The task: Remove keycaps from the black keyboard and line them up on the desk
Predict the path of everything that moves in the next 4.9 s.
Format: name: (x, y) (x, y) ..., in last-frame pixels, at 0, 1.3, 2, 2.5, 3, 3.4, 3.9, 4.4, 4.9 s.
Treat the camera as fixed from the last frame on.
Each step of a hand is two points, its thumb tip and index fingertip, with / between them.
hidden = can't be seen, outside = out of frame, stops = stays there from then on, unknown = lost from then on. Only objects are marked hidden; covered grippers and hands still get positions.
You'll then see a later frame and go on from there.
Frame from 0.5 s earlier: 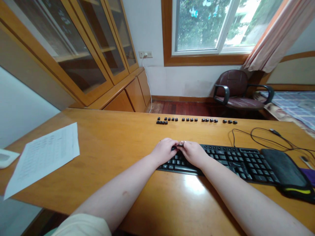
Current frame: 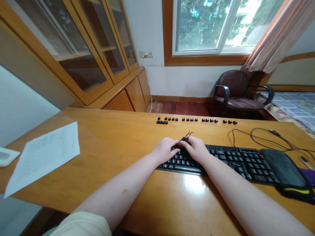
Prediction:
keycap puller: (185, 138) (190, 138) (191, 138) (191, 136) (195, 137) stops
black keycap: hidden (177, 141) (174, 138) (172, 137) (168, 115) (168, 120) stops
left hand: (179, 150)/(181, 145) (176, 142)/(179, 139) (174, 140)/(175, 136) (174, 140)/(174, 135) (169, 117)/(169, 113) (171, 124)/(170, 120) stops
right hand: (181, 142)/(180, 144) (184, 141)/(179, 141) (186, 140)/(181, 140) (186, 139)/(183, 138) (189, 139)/(187, 137) stops

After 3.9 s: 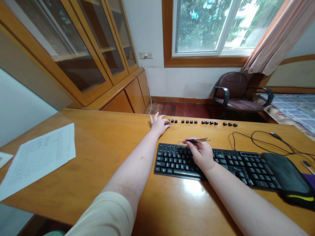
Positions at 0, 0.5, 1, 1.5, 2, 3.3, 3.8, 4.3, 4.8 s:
keycap puller: (193, 141) (194, 141) (194, 141) (193, 141) (190, 134) (182, 148) (188, 140) (191, 139) (190, 142)
left hand: (170, 126)/(170, 123) (170, 126)/(170, 123) (170, 126)/(169, 123) (170, 127)/(169, 123) (178, 132)/(181, 132) (183, 155)/(180, 153) (183, 154)/(182, 150) (182, 149)/(183, 144) (181, 147)/(183, 142)
right hand: (188, 143)/(185, 141) (188, 143)/(185, 141) (188, 143)/(186, 141) (188, 143)/(185, 141) (187, 138)/(185, 139) (181, 151)/(181, 152) (184, 144)/(185, 148) (188, 142)/(186, 143) (186, 145)/(181, 144)

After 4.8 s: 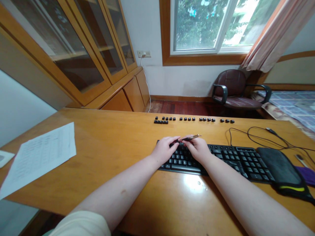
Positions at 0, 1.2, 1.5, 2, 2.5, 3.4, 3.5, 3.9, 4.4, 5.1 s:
black keycap: (176, 142) (175, 140) (176, 138) (176, 138) (176, 138) (169, 118) (169, 119) (169, 121) stops
left hand: (178, 144)/(181, 138) (177, 142)/(179, 139) (177, 141)/(178, 137) (177, 140)/(175, 135) (176, 141)/(176, 134) (171, 120)/(173, 113) (171, 121)/(173, 115) (170, 123)/(172, 118) stops

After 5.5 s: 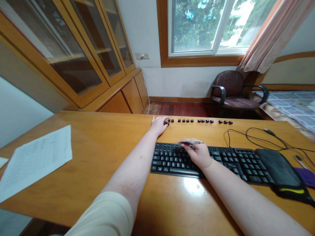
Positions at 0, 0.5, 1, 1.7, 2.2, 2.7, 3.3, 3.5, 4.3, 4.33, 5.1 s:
keycap puller: (190, 143) (190, 142) (190, 143) (190, 142) (190, 141) (187, 135) (184, 139) (184, 142) (185, 141) (185, 141) (189, 139)
left hand: (167, 125)/(169, 119) (167, 125)/(169, 119) (167, 125)/(169, 119) (167, 125)/(169, 119) (162, 109)/(163, 104) (177, 147)/(180, 144) (182, 153)/(183, 148) (182, 153)/(183, 148) (182, 153)/(183, 149) (182, 153)/(183, 149) (182, 148)/(183, 143)
right hand: (183, 145)/(179, 143) (183, 145)/(179, 143) (183, 145)/(179, 143) (183, 145)/(179, 143) (183, 144)/(180, 143) (186, 137)/(185, 140) (183, 142)/(183, 145) (182, 144)/(182, 147) (182, 144)/(183, 146) (182, 144)/(183, 146) (186, 142)/(183, 142)

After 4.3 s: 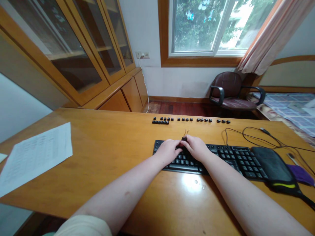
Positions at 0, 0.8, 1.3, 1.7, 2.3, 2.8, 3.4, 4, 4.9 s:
keycap puller: (184, 138) (189, 137) (189, 138) (188, 143) (193, 140) stops
black keycap: hidden (176, 142) (176, 140) (176, 137) (173, 132) (171, 119) (170, 121) stops
left hand: (181, 151)/(182, 146) (181, 145)/(183, 141) (179, 142)/(180, 137) (175, 137)/(178, 136) (175, 134)/(175, 129) (172, 120)/(173, 118) (171, 123)/(172, 121) stops

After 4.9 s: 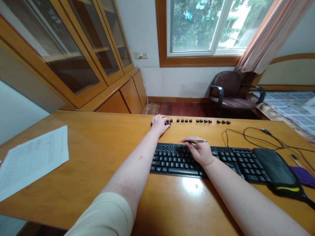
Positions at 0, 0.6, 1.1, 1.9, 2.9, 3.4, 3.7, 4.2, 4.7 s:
left hand: (170, 126)/(169, 121) (170, 125)/(169, 122) (170, 125)/(169, 123) (168, 124)/(170, 121) (169, 125)/(171, 120) (169, 125)/(171, 121) (169, 124)/(171, 121) (166, 114)/(167, 114) (169, 119)/(168, 118)

